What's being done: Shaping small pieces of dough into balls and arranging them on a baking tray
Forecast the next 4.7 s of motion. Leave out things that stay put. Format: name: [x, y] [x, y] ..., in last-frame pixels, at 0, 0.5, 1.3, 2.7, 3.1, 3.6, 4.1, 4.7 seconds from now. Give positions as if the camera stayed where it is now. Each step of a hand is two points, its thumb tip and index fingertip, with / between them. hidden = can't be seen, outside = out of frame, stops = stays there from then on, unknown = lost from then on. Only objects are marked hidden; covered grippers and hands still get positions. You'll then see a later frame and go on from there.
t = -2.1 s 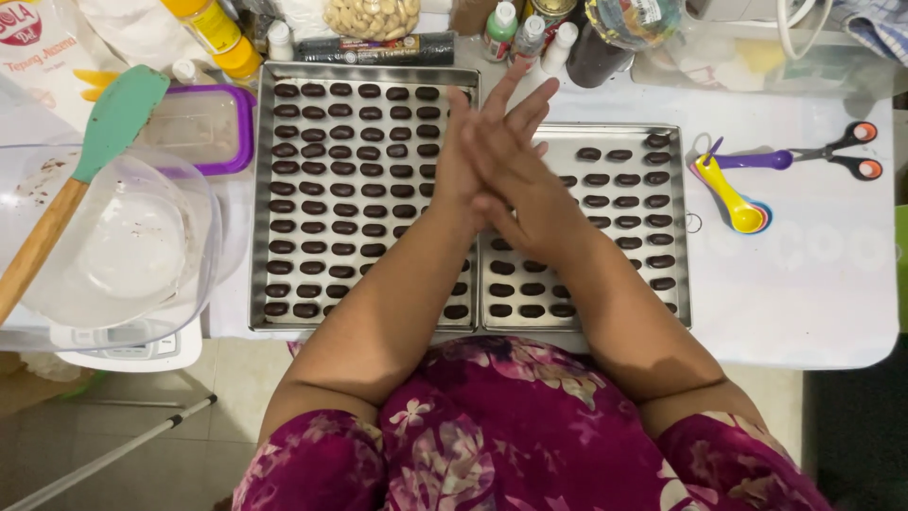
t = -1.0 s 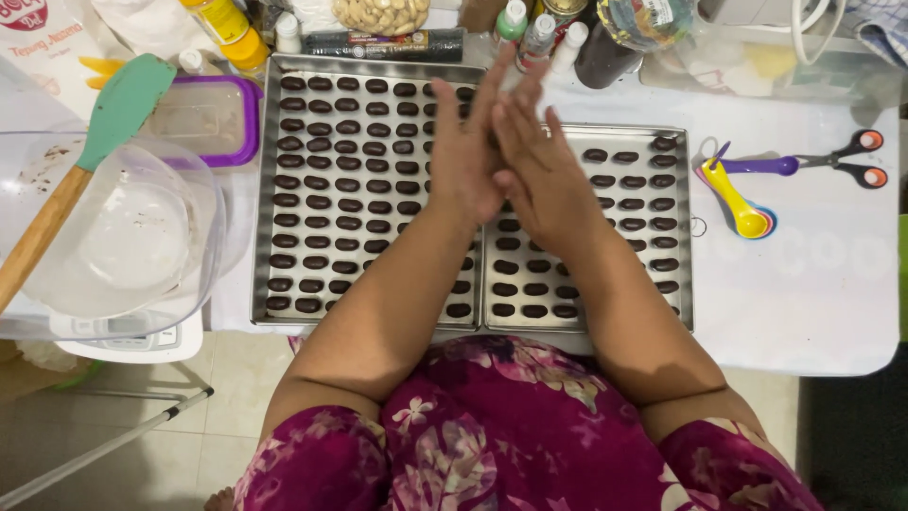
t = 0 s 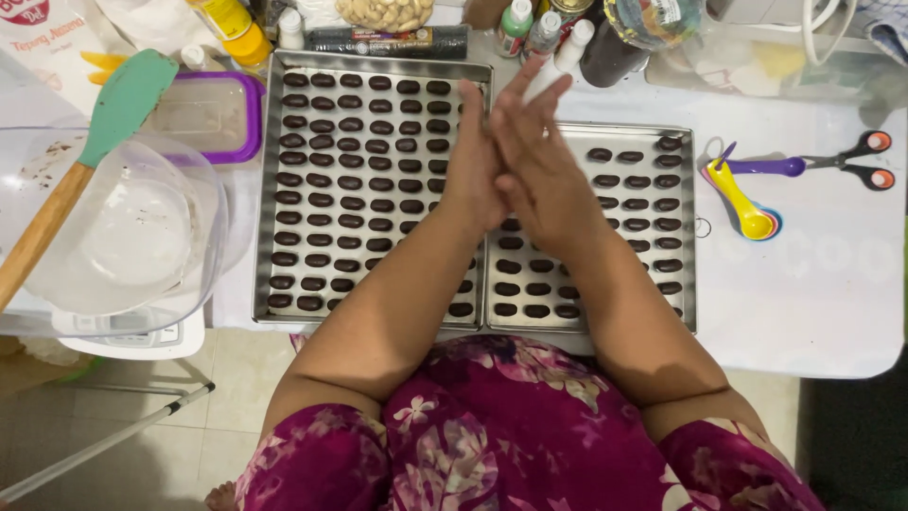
dark chocolate dough piece: hidden [481, 145] hidden hidden [630, 93] [593, 138] [512, 144] [503, 148]
left hand: [451, 80]/[526, 53] [412, 77]/[489, 30] [438, 84]/[514, 47] [452, 93]/[525, 61] [402, 95]/[448, 53] [415, 95]/[450, 58] [449, 76]/[528, 47] [439, 72]/[526, 37]
right hand: [498, 185]/[496, 125] [508, 190]/[491, 139] [496, 209]/[477, 157] [488, 195]/[473, 150] [632, 101]/[641, 60] [594, 146]/[584, 119] [506, 183]/[496, 137] [494, 209]/[493, 146]

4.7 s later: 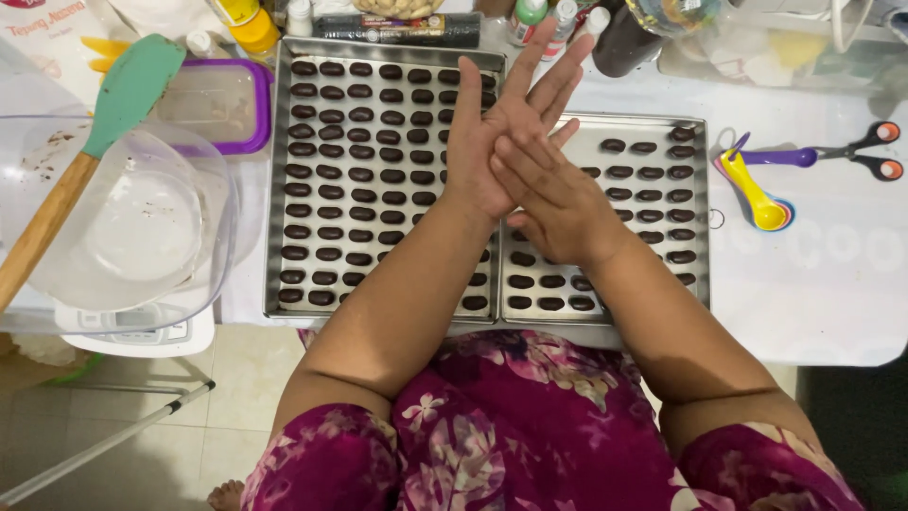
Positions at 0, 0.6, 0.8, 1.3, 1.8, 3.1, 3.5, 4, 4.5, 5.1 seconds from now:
dark chocolate dough piece: [523, 137] [514, 141] [518, 144] [553, 142] [578, 146] hidden hidden [589, 143] stops
left hand: [462, 57]/[549, 22] [461, 58]/[547, 20] [461, 63]/[547, 24] [440, 80]/[495, 36] [442, 76]/[487, 37] [437, 73]/[473, 36] [442, 71]/[476, 37] [472, 66]/[548, 35] [439, 60]/[525, 17] [462, 69]/[553, 34]
right hand: [512, 199]/[511, 135] [574, 163]/[564, 109] [552, 142]/[552, 80] [550, 152]/[547, 119] [583, 152]/[571, 131] [541, 132]/[532, 131] [533, 129]/[538, 121] [505, 191]/[499, 133] [532, 173]/[525, 119] [516, 175]/[517, 124]

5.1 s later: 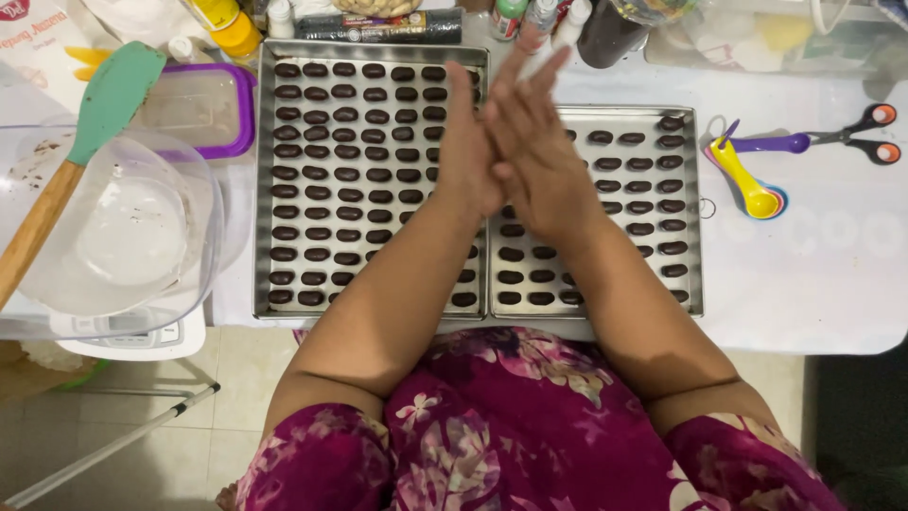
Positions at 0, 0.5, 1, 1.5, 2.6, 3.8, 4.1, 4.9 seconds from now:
left hand: [436, 65]/[526, 27] [411, 64]/[492, 11] [439, 67]/[525, 29] [410, 63]/[490, 10] [436, 66]/[512, 28] [449, 58]/[531, 24] [444, 57]/[524, 23] [442, 59]/[523, 24]
right hand: [493, 171]/[490, 119] [502, 180]/[491, 129] [501, 174]/[488, 120] [503, 176]/[494, 123] [496, 203]/[475, 152] [504, 186]/[496, 127] [502, 189]/[491, 134] [494, 189]/[488, 135]

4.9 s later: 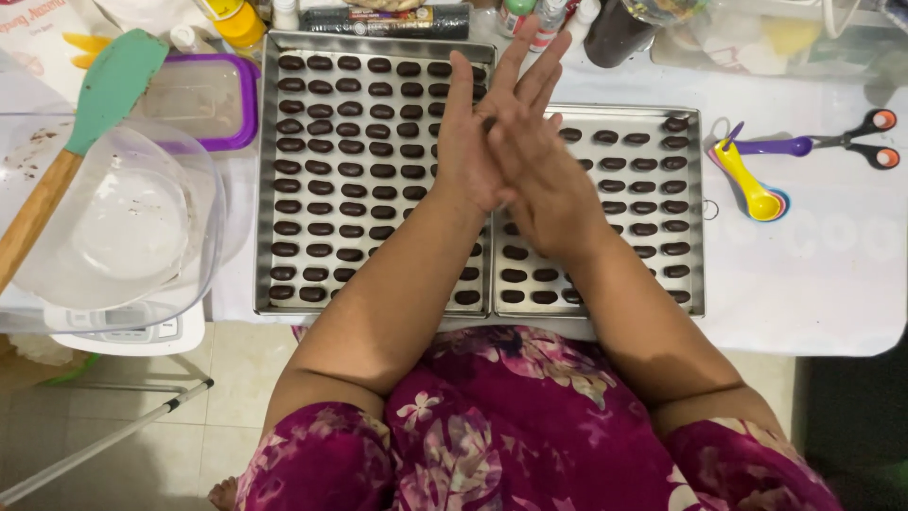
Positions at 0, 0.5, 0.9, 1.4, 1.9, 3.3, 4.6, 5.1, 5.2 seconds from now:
dark chocolate dough piece: hidden [497, 136] [533, 114] [523, 128] [512, 135] stops
left hand: [455, 56]/[536, 22] [443, 59]/[529, 18] [410, 73]/[458, 27] [399, 74]/[420, 41] [407, 71]/[426, 40] [419, 75]/[432, 42] [424, 76]/[434, 44] stops
right hand: [504, 187]/[499, 133] [532, 149]/[534, 89] [524, 134]/[526, 99] [524, 137]/[518, 121] [526, 132]/[512, 124] [526, 197]/[510, 186] [518, 233]/[513, 224] [514, 260]/[509, 244] [519, 260]/[508, 245]

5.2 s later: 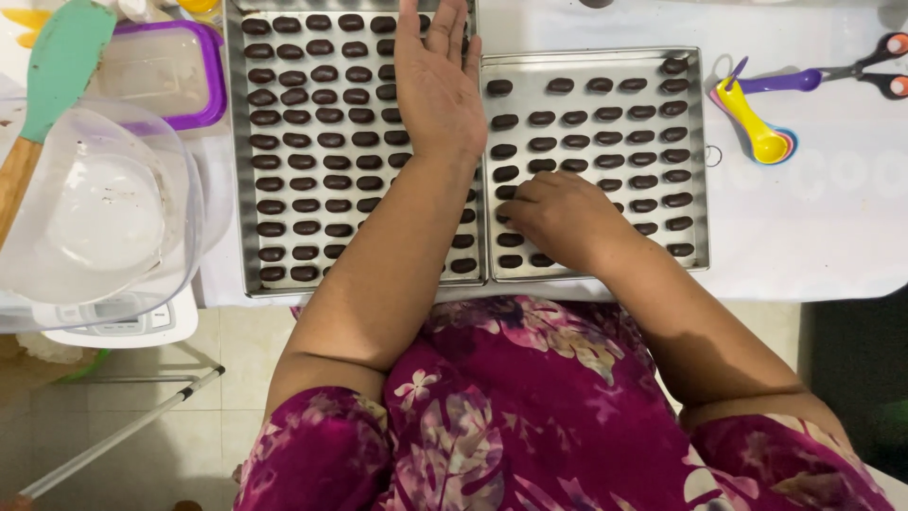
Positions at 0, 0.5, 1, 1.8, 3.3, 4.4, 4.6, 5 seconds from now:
dark chocolate dough piece: [560, 85] [559, 85] [546, 97] hidden hidden [540, 96] stops
dark chocolate dough piece: [599, 84] hidden hidden hidden hidden [577, 93] stops
right hand: [514, 222]/[501, 208] [581, 103]/[565, 94] [547, 118]/[536, 100] [516, 99]/[493, 92] [509, 99]/[496, 87] [581, 101]/[573, 80] [580, 102]/[568, 84] [668, 55]/[646, 50]

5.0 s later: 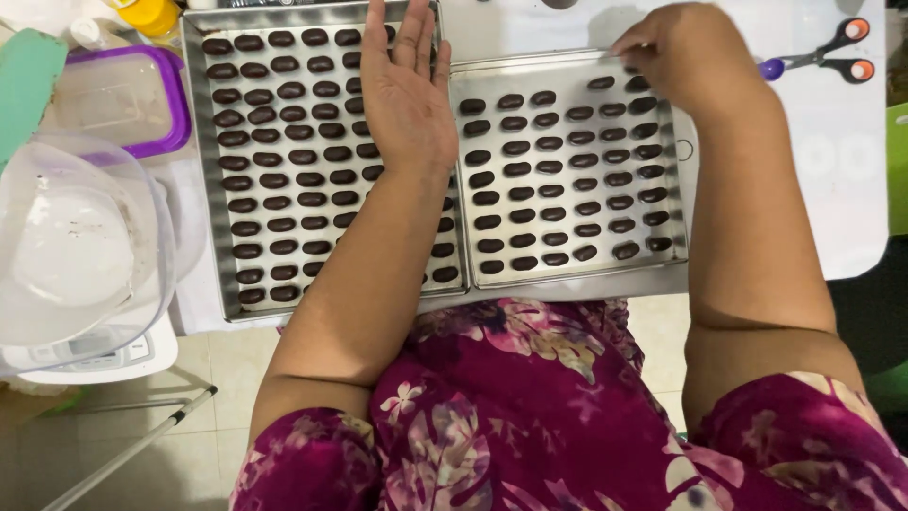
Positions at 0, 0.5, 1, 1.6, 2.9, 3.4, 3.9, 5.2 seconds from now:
left hand: [365, 31]/outside [365, 33]/[376, 2] [390, 26]/outside [598, 227]/[601, 221] [569, 238]/[571, 230] [544, 188]/[556, 176] [417, 138]/[422, 118] [360, 132]/[366, 124]
right hand: [633, 54]/[612, 50] [615, 95]/[598, 83] [641, 172]/[628, 160] [628, 258]/[621, 242] [595, 238]/[594, 231] [590, 217]/[586, 206] [589, 193]/[578, 174] [575, 166]/[566, 152]

